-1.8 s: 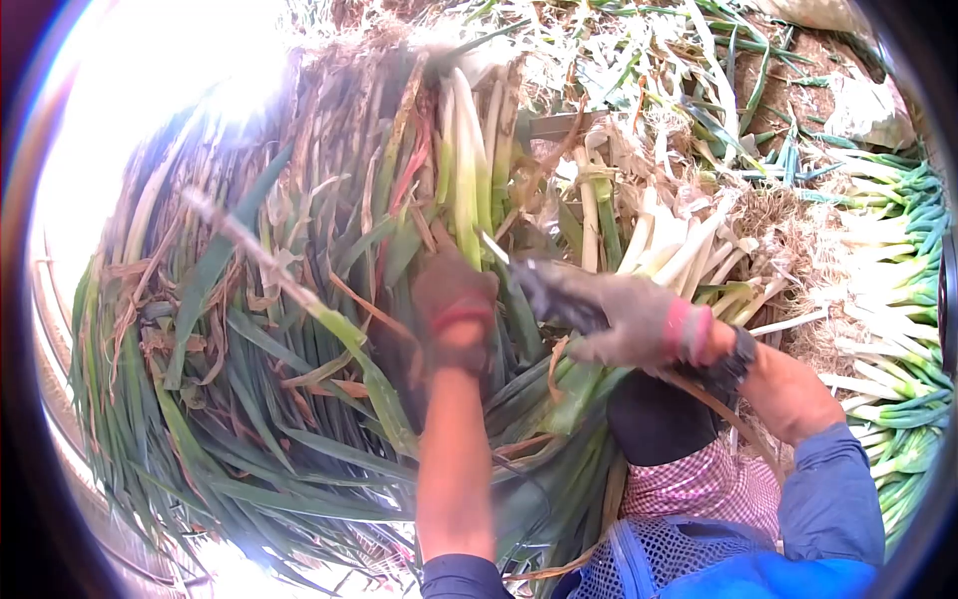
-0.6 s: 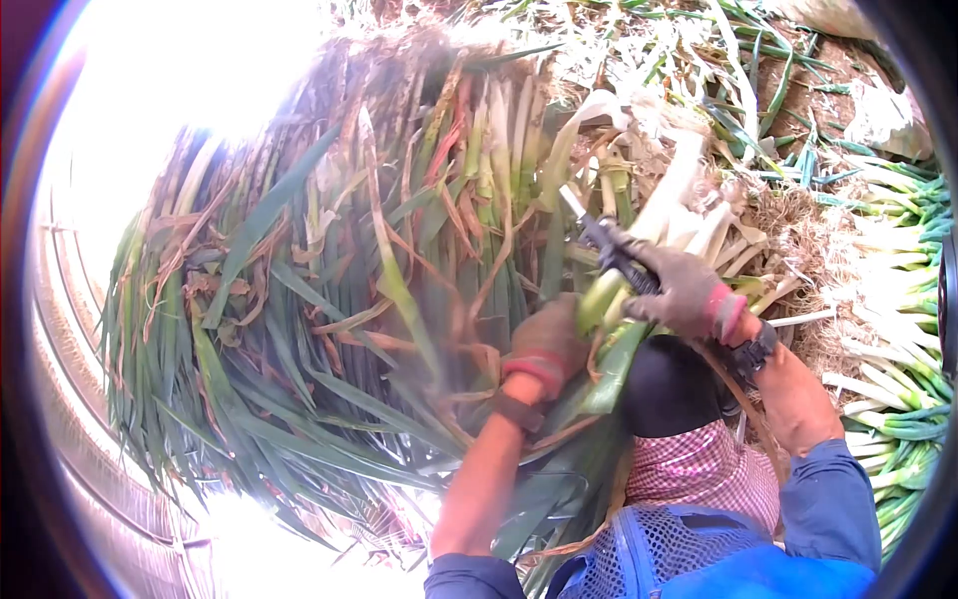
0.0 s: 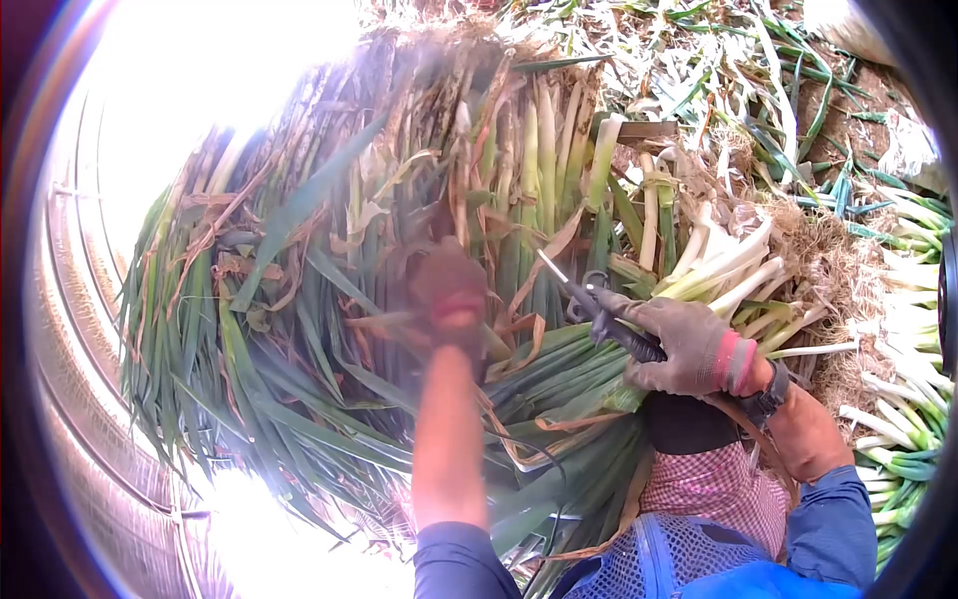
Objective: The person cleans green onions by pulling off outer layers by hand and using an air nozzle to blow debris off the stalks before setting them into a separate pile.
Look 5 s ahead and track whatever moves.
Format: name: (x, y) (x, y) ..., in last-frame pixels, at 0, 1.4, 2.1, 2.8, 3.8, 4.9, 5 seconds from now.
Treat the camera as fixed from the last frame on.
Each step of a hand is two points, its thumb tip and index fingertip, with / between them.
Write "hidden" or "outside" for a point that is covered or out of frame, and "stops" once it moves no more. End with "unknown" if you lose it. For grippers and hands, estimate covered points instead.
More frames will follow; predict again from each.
black air nozzle with hose: (599, 311) (582, 238) (572, 172) (614, 248) (616, 254) (643, 267) (656, 261)
green onion: (530, 195) (528, 203) (547, 200) (563, 249) (566, 273) (591, 253) (605, 263)
left hand: (467, 249)/(448, 244) (525, 239)/(509, 225) (547, 235)/(530, 230) (564, 285)/(544, 277) (505, 198)/(510, 195) (592, 294)/(567, 269) (598, 306)/(585, 285)
right hand: (634, 370)/(614, 288) (599, 282)/(591, 234) (580, 207)/(578, 170) (630, 292)/(616, 232) (640, 294)/(624, 236) (659, 311)/(654, 244) (665, 314)/(663, 243)

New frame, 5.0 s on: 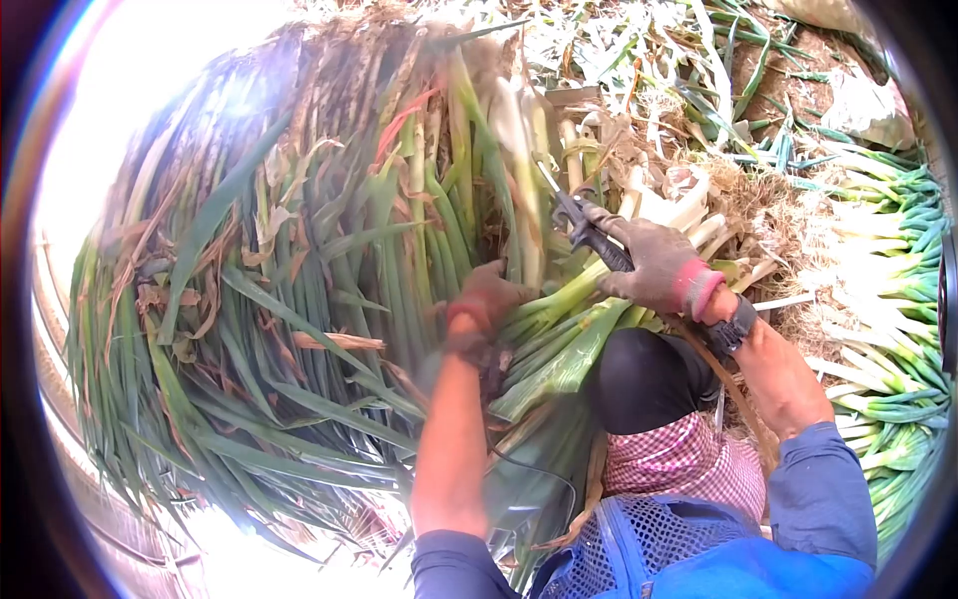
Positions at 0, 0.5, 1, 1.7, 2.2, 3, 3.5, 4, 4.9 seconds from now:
black air nozzle with hose: (584, 231) (584, 237) (482, 253) (472, 180) (553, 242) (549, 213) (514, 159) (606, 247) (476, 219)
green onion: (530, 240) (608, 230) (611, 188) stops
green onion: hidden (415, 195) (415, 196) (418, 160) (427, 141) (464, 164) (447, 177) (526, 182) (555, 180)
left hand: (529, 285)/(512, 265) (563, 289)/(556, 275) (430, 239)/(415, 225) (431, 207)/(407, 186) (441, 178)/(405, 175) (459, 201)/(435, 195) (451, 229)/(420, 200) (523, 224)/(507, 205) (378, 180)/(355, 160)
right hand: (600, 286)/(590, 211) (602, 283)/(589, 214) (514, 285)/(490, 221) (489, 214)/(477, 167) (582, 289)/(567, 220) (567, 263)/(554, 191) (530, 191)/(521, 145) (634, 311)/(616, 233) (500, 270)/(486, 194)

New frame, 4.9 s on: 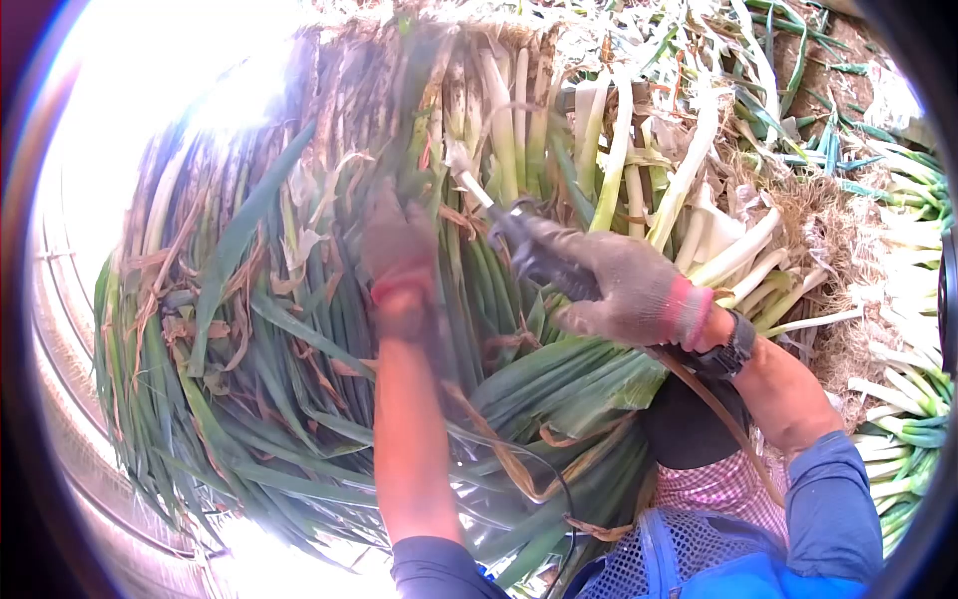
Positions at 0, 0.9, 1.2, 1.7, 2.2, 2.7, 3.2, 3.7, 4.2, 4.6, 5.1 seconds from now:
black air nozzle with hose: (530, 247) (496, 171) (596, 275) (648, 276) (703, 240) (596, 266) (529, 162) (629, 284) (655, 240) (609, 295) (618, 288)
green onion: (418, 142) (424, 128) (454, 140) (500, 216) (536, 137) (539, 154) hidden hidden hidden hidden hidden
thin green onion: hidden hidden hidden hidden hidden (510, 216) (509, 204) (509, 206) (572, 217) (566, 210) (566, 210)
bunch of loose leaves with red twine: hidden hidden hidden hidden hidden hidden hidden (466, 181) (466, 181) (446, 218) (469, 274)
left hand: (415, 195)/(389, 173) (422, 174)/(397, 163) (440, 185)/(413, 172) (487, 238)/(469, 233) (563, 190)/(554, 202) (494, 235)/(497, 240) (518, 240)/(482, 228) (562, 276)/(515, 251) (590, 317)/(560, 281) (448, 224)/(409, 205) (462, 309)/(470, 292)
right hand: (559, 307)/(540, 217) (518, 220)/(500, 159) (628, 335)/(598, 248) (675, 342)/(662, 258) (704, 299)/(701, 220) (624, 325)/(596, 241) (553, 206)/(535, 152) (659, 349)/(632, 264) (674, 306)/(657, 217) (646, 355)/(617, 265) (653, 351)/(622, 268)

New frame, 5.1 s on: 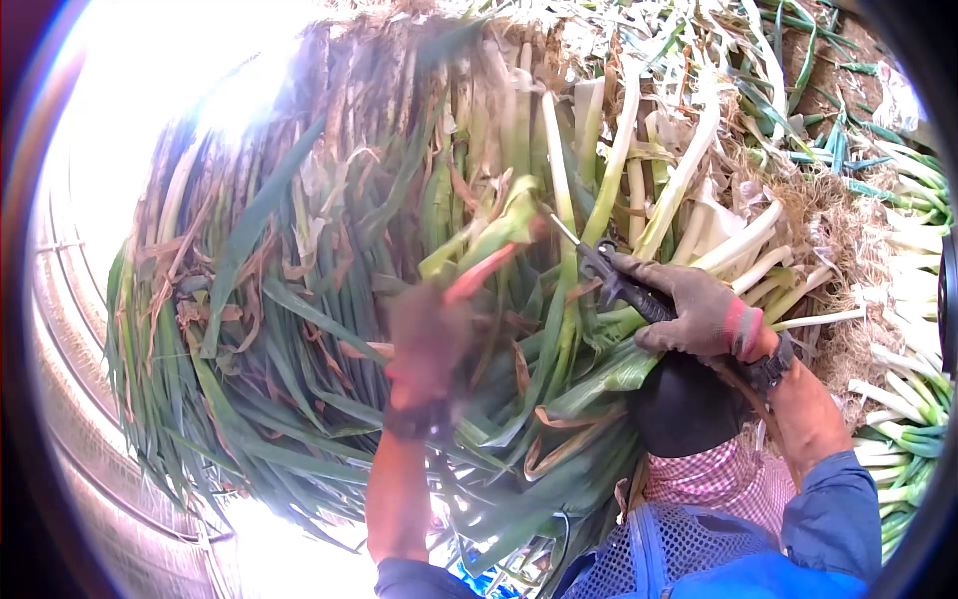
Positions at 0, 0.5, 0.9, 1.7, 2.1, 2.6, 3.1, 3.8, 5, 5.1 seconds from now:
black air nozzle with hose: (614, 279) (593, 248) (596, 260) (601, 275) (626, 318) (577, 253) (485, 166) (499, 159) (639, 216) (625, 236)
bunch of loose leaves with red twine: (472, 262) (321, 236) (328, 342) (414, 489) outside hidden hidden hidden hidden hidden
green onion: hidden hidden hidden hidden hidden (430, 197) (440, 138) (456, 162) (565, 248) (596, 281)
left hand: (464, 296)/(472, 280) (329, 234)/(341, 225) (325, 348)/(356, 326) (392, 507)/(405, 489) (185, 557)/(176, 505) (413, 247)/(399, 240) (452, 173)/(428, 160) (478, 206)/(448, 197) (570, 339)/(557, 310) (579, 350)/(569, 320)
right hand: (646, 341)/(618, 259) (618, 310)/(606, 240) (622, 316)/(607, 241) (626, 327)/(606, 252) (653, 372)/(628, 282) (594, 321)/(574, 225) (509, 208)/(497, 157) (518, 205)/(508, 140) (651, 281)/(647, 195) (644, 294)/(636, 206)

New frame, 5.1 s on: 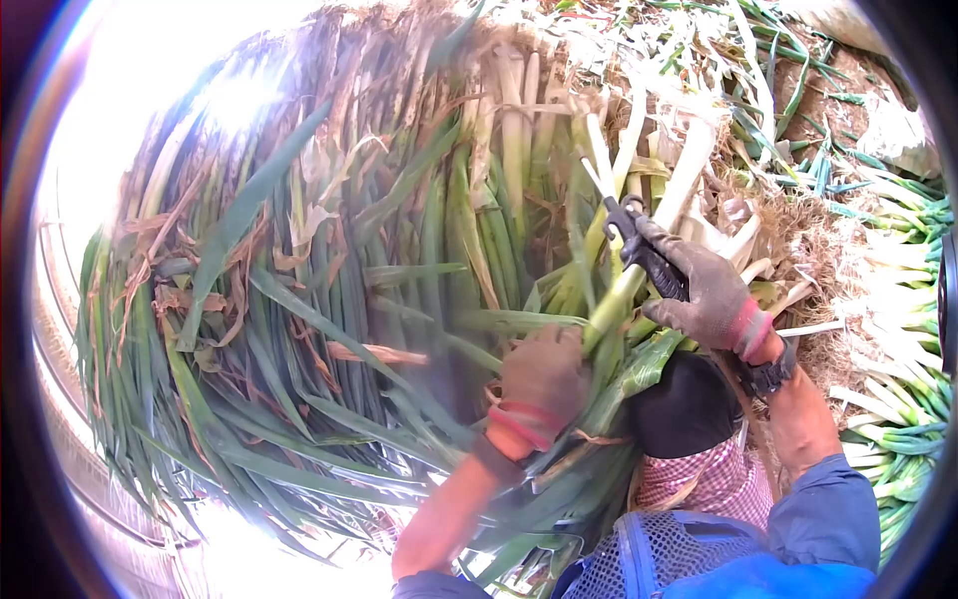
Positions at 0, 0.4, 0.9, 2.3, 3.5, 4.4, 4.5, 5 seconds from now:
black air nozzle with hose: (636, 243) (583, 262) (565, 279) (516, 226) (536, 277) (524, 129) (531, 156) (598, 308)
green onion: (632, 277) (596, 235) (596, 235) (596, 235) (596, 235) (596, 235) (596, 235) hidden
green onion: (461, 202) (456, 204) (479, 207) (448, 200) (475, 182) (475, 187) (474, 187) (576, 214)
left hand: (584, 354)/(574, 325) (475, 248)/(449, 255) (517, 285)/(501, 296) (523, 262)/(518, 250) (488, 223)/(452, 212) (485, 226)/(459, 225) (484, 226)/(458, 224) (565, 296)/(537, 280)
right hand: (652, 299)/(647, 214) (606, 311)/(595, 226) (594, 332)/(574, 245) (542, 256)/(526, 205) (567, 322)/(544, 254) (542, 169)/(533, 134) (550, 196)/(536, 153) (638, 361)/(607, 278)

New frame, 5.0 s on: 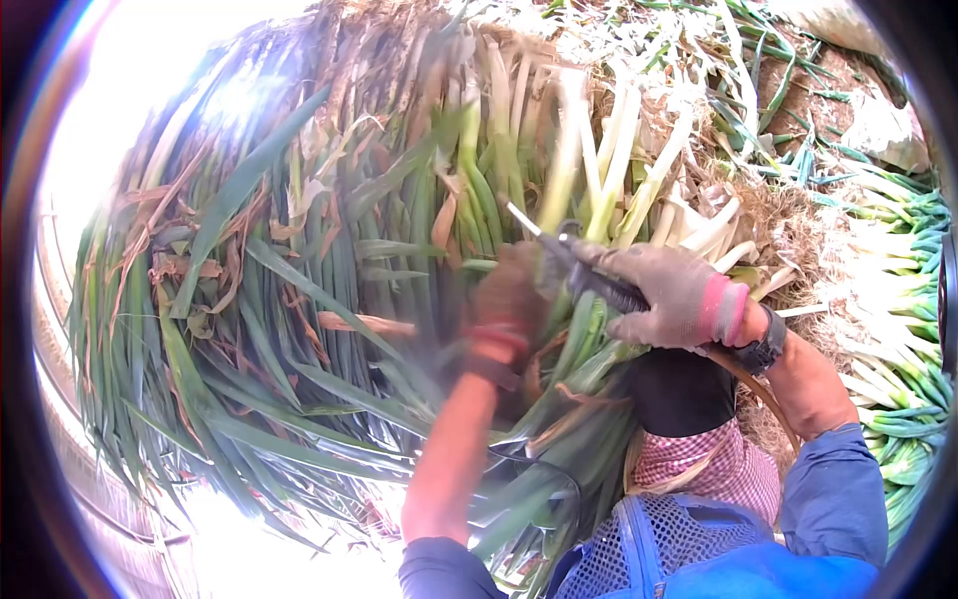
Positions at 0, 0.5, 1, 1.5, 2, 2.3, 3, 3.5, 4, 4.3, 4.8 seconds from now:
black air nozzle with hose: (579, 271) (532, 232) (502, 152) (510, 147) (548, 168) (547, 157) (590, 258) (624, 160) (571, 226) (586, 244) (589, 234)
green onion: (558, 187) (642, 201) hidden hidden hidden hidden hidden hidden hidden hidden hidden
green onion: (469, 157) (469, 157) (466, 152) (486, 172) (503, 196) (506, 199) (516, 210) (593, 249) (618, 209) stops
loose green onion leaf: hidden hidden hidden hidden hidden hidden hidden (479, 166) (477, 113) (519, 120) (436, 66)
left hand: (549, 270)/(522, 253) (551, 255)/(544, 247) (476, 181)/(446, 169) (507, 203)/(476, 197) (522, 234)/(492, 232) (523, 235)/(494, 233) (528, 245)/(512, 238) (578, 285)/(565, 263) (489, 176)/(464, 172) (502, 158)/(503, 162) (502, 188)/(464, 171)
right hand: (620, 322)/(588, 243) (561, 257)/(539, 199) (516, 183)/(510, 147) (530, 178)/(518, 145) (563, 202)/(551, 151) (562, 191)/(553, 153) (628, 306)/(599, 230) (627, 211)/(628, 156) (599, 277)/(579, 197) (623, 292)/(591, 218) (613, 276)/(592, 199)

